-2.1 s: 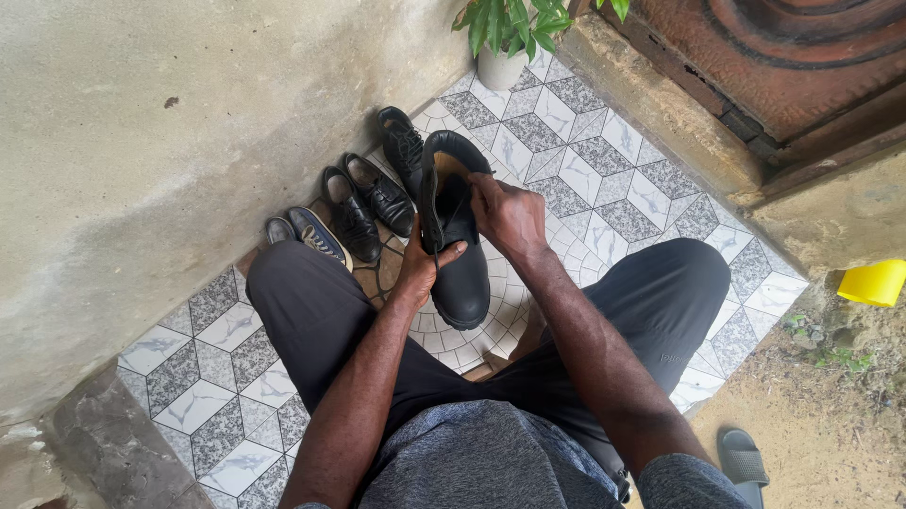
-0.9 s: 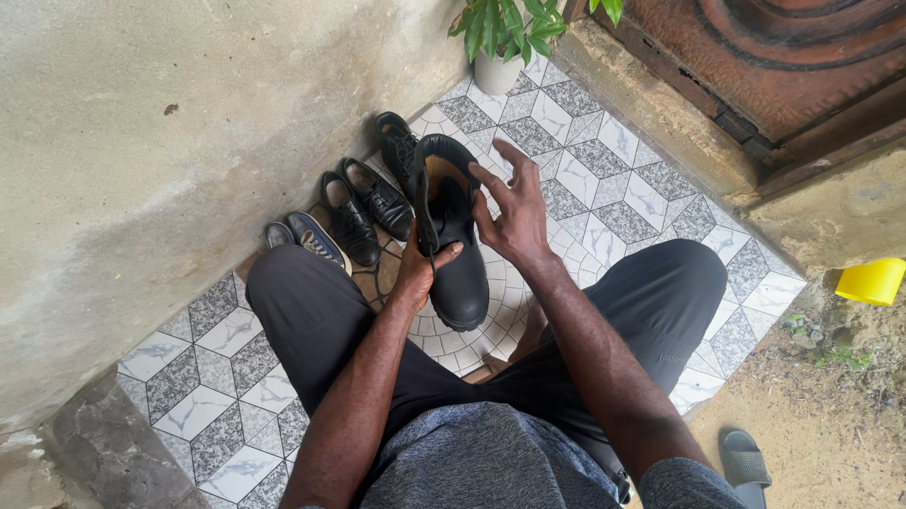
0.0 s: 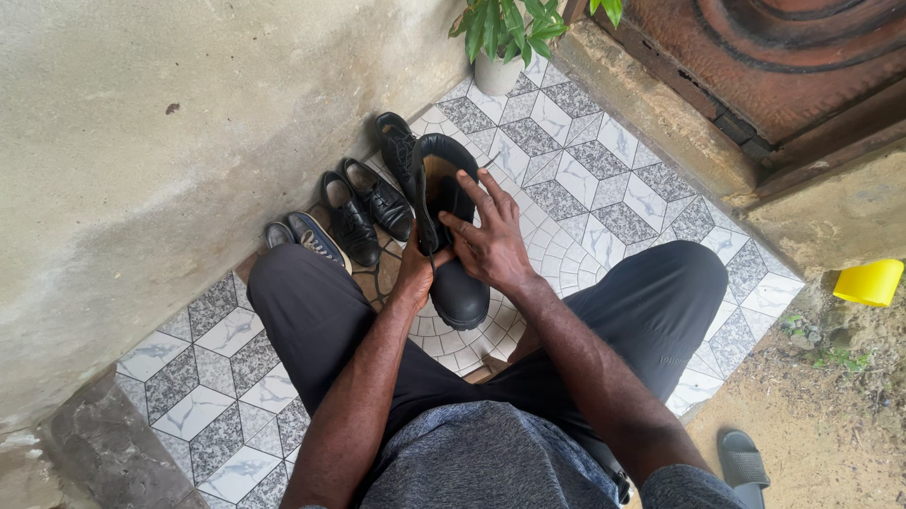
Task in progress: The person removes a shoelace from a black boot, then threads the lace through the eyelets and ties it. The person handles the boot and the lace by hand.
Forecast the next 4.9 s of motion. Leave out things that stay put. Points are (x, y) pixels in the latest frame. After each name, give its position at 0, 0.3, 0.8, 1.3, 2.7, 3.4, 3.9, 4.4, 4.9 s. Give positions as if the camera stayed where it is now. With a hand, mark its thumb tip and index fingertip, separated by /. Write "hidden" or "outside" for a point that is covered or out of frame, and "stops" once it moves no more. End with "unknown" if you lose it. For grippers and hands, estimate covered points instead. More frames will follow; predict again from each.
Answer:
black shoelace: (437, 240) (444, 236) (446, 231) (443, 239) (433, 249) (444, 240) (471, 213) (441, 233) (468, 220)
right hand: (458, 236)/(444, 221) (485, 197)/(479, 181) (462, 214)/(454, 205) (463, 226)/(457, 221) (441, 240)/(442, 231) (461, 229)/(469, 230) (503, 206)/(505, 205) (449, 238)/(452, 226) (493, 218)/(494, 216)

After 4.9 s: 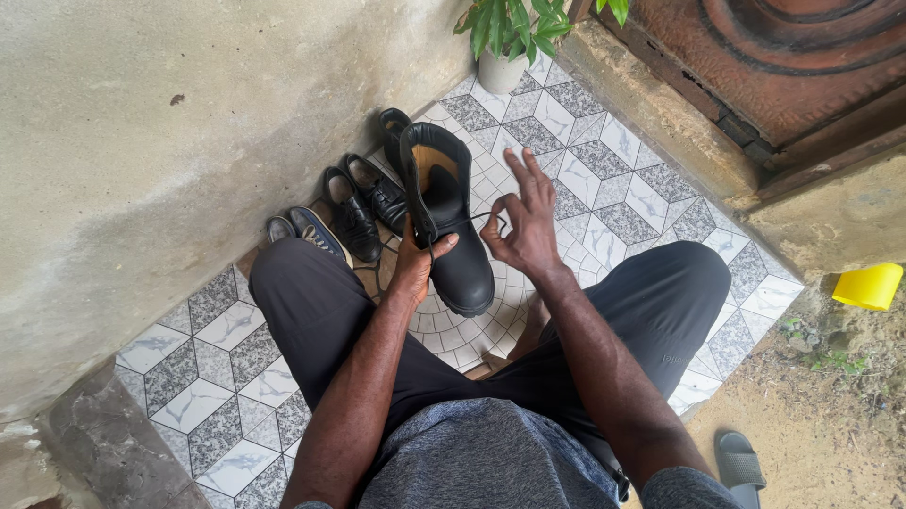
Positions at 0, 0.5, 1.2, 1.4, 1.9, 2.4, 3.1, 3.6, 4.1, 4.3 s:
black shoelace: (473, 218) (445, 230) (451, 235) (466, 221) (445, 226) (445, 237) (452, 218) (442, 243) (471, 212) (477, 211)
right hand: (498, 216)/(499, 215) (475, 223)/(476, 215) (467, 226)/(473, 225) (492, 218)/(493, 219) (470, 222)/(473, 213) (459, 228)/(470, 230) (495, 207)/(497, 200) (452, 229)/(462, 227) (504, 203)/(504, 205) (515, 204)/(516, 204)

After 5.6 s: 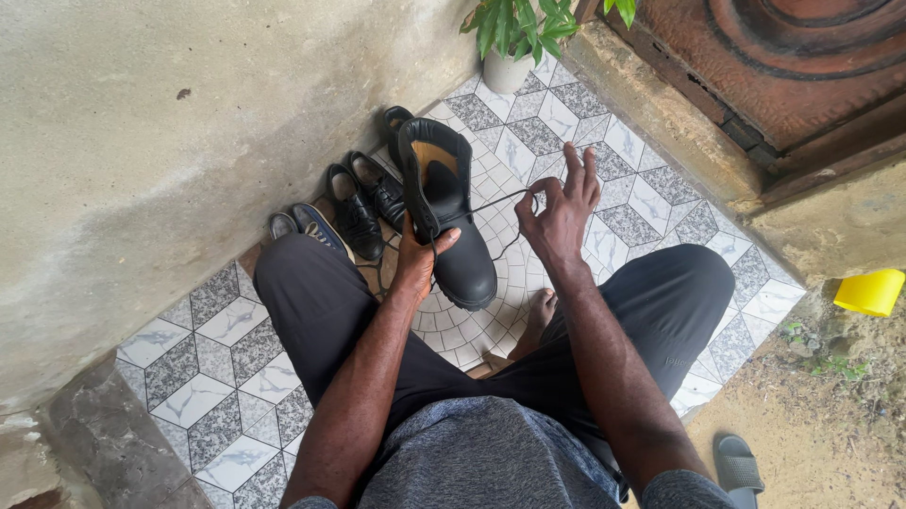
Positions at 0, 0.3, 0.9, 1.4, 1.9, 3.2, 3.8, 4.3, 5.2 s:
black ankle boot: (447, 213) (448, 215) (450, 216) (448, 216) (446, 215) (453, 217) (426, 196) (430, 202) (444, 207)
black shoelace: (493, 202) (452, 220) (464, 221) (463, 217) (442, 245) (485, 211) (429, 244) (454, 223) (449, 224)
left hand: (455, 237)/(425, 198) (455, 237)/(427, 199) (457, 239)/(427, 199) (455, 238)/(425, 201) (455, 247)/(423, 201) (459, 241)/(424, 204) (445, 226)/(425, 201) (442, 224)/(422, 199) (456, 234)/(434, 199)
right hand: (532, 196)/(537, 193) (476, 218)/(480, 210) (485, 219)/(488, 217) (508, 210)/(508, 197) (451, 237)/(456, 229) (522, 201)/(525, 197) (427, 265)/(437, 252) (471, 233)/(468, 234) (462, 228)/(461, 217)

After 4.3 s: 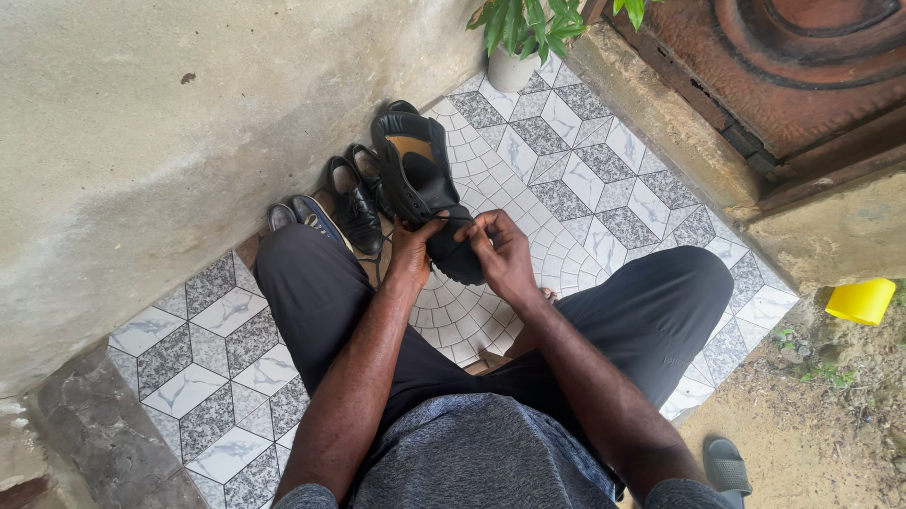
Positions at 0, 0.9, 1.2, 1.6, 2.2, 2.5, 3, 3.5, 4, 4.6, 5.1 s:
black ankle boot: (432, 199) (446, 205) (449, 205) stops
black shoelace: (457, 221) (452, 222) (450, 226) (484, 208) (455, 221) (446, 244) (478, 216) (457, 221) (447, 241) (468, 218) (447, 239)
left hand: (444, 221)/(424, 196) (459, 232)/(437, 196) stops
right hand: (474, 231)/(471, 232) (465, 226)/(464, 215) (468, 225)/(469, 214) (518, 210)/(520, 202) (470, 229)/(472, 217) (463, 231)/(468, 223) (504, 216)/(506, 212) (469, 227)/(474, 218) (467, 227)/(473, 225) (494, 217)/(495, 198) (465, 229)/(472, 224)

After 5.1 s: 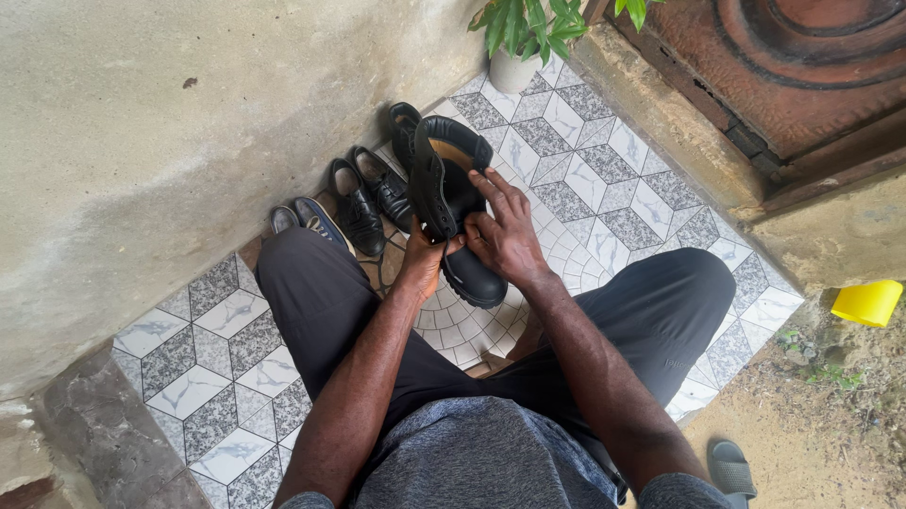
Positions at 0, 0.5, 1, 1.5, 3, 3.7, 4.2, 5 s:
black ankle boot: (454, 209) (455, 210) (453, 209) (454, 211) (448, 209) (454, 210) (434, 197) (495, 187)
black shoelace: (449, 240) (466, 220) (454, 235) (483, 215) (488, 243) (483, 240) (479, 232) (454, 263)
left hand: (462, 238)/(438, 204) (461, 238)/(436, 201) (461, 241)/(433, 201) (460, 237)/(430, 203) (459, 241)/(401, 210) (466, 250)/(404, 205) (447, 225)/(402, 199) (479, 291)/(481, 269)
right hand: (467, 230)/(474, 225) (489, 223)/(491, 206) (460, 235)/(467, 230) (499, 215)/(501, 214) (481, 222)/(488, 224) (464, 228)/(475, 238) (446, 263)/(481, 230) (477, 241)/(496, 236)

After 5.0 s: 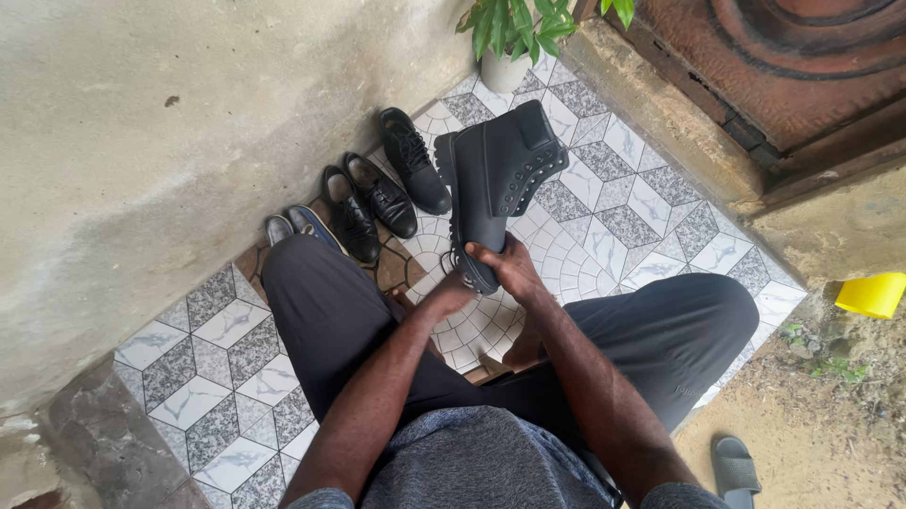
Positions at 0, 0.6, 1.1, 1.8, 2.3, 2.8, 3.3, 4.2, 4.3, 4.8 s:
black ankle boot: (490, 189) (516, 191) (488, 182) (462, 174) (467, 161) (469, 142) stops
black shoelace: (450, 264) (467, 260) (454, 248) (453, 275) (453, 263) (450, 229) (490, 241) (503, 251) (478, 274) (483, 267)
left hand: (476, 292)/(478, 270) (492, 322)/(489, 320) (495, 300)/(492, 298) (509, 355)/(505, 349) (506, 348)/(504, 338) (482, 256)/(480, 257) (478, 245)/(472, 248) (521, 232)/(509, 231) (515, 233)/(503, 233) (534, 219)/(530, 211)
right hand: (471, 244)/(492, 238) (497, 237)/(508, 237) (480, 232)/(509, 213) (464, 215)/(489, 192) (465, 203)/(498, 179) (464, 202)/(462, 221) (506, 248)/(509, 257) (518, 261)/(512, 229) (500, 257)/(491, 245) (494, 247)/(488, 243)

